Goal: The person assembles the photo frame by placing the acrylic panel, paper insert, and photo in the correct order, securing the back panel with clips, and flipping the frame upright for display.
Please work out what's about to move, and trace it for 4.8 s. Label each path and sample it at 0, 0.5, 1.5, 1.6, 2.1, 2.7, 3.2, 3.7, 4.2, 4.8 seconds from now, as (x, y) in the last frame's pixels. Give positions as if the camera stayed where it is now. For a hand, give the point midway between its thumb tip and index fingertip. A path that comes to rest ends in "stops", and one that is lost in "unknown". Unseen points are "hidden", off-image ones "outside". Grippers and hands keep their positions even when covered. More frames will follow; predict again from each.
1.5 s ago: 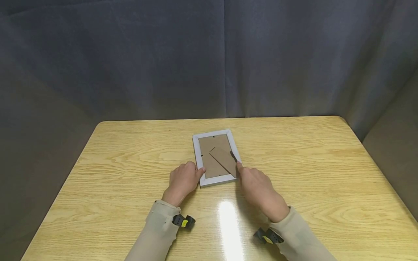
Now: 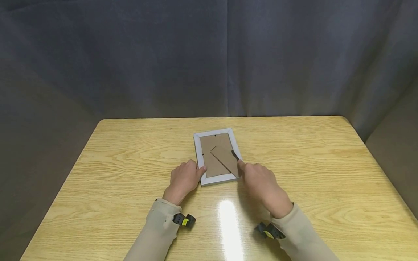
black and yellow screwdriver: (245, 168) (245, 168) (254, 166) (254, 166) (251, 167) (237, 170) (244, 177) (254, 183) (249, 188) (248, 189)
right hand: (241, 164) (240, 165) (248, 159) (248, 159) (244, 161) (231, 163) (237, 168) (246, 175) (241, 179) (240, 181)

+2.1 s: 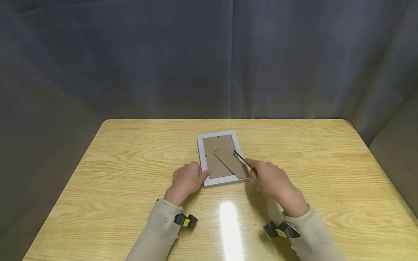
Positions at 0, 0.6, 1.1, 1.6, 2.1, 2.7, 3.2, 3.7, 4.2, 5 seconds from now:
black and yellow screwdriver: (253, 169) (240, 172) (247, 179) (257, 185) (252, 190) (251, 190) (251, 191) (251, 191) (250, 192) (248, 191)
right hand: (247, 162) (233, 164) (240, 170) (248, 177) (244, 181) (243, 183) stops

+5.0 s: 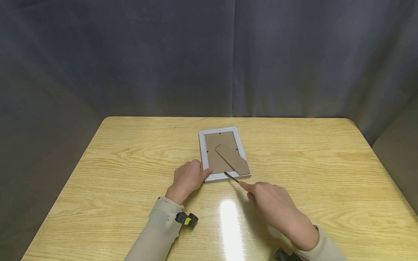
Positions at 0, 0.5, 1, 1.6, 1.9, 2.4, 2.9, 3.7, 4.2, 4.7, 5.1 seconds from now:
black and yellow screwdriver: (249, 191) (249, 191) (248, 191) (248, 191) (247, 190) (246, 189) (245, 188) (244, 188) (251, 179) (256, 171) (260, 169)
right hand: (244, 184) (245, 184) (244, 185) (244, 184) (243, 184) (242, 183) (239, 182) (239, 182) (245, 174) (249, 163) (253, 162)

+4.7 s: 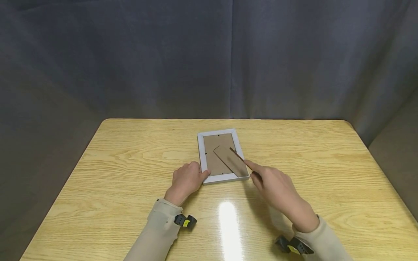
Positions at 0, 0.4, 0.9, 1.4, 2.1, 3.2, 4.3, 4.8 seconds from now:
black and yellow screwdriver: (254, 173) (258, 170) (266, 166) (271, 166) (280, 166) (283, 166) stops
right hand: (247, 165) (251, 164) (259, 161) (263, 161) (274, 163) (278, 163) (276, 163) (278, 160)

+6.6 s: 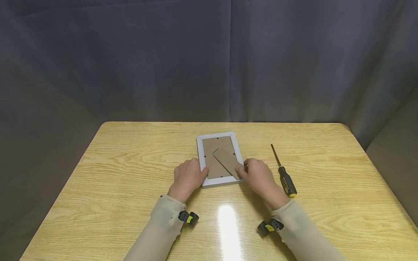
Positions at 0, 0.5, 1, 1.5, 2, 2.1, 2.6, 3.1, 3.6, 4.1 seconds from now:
light gray photo frame: (221, 159) (223, 153) (224, 145) (223, 137) (226, 133) (227, 133) (233, 138) (229, 141) (228, 151) (229, 152)
left hand: (205, 169) (205, 160) (206, 150) (205, 141) (213, 143) (215, 144) (233, 156) (246, 168) (211, 146) (202, 143)
right hand: (239, 167) (240, 167) (240, 160) (233, 159) (229, 149) (230, 145) (235, 140) (238, 145) (244, 150) (245, 150)

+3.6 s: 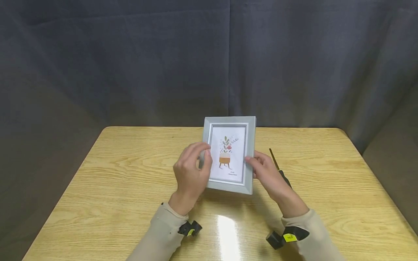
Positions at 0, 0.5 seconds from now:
left hand: (211, 149) (202, 146)

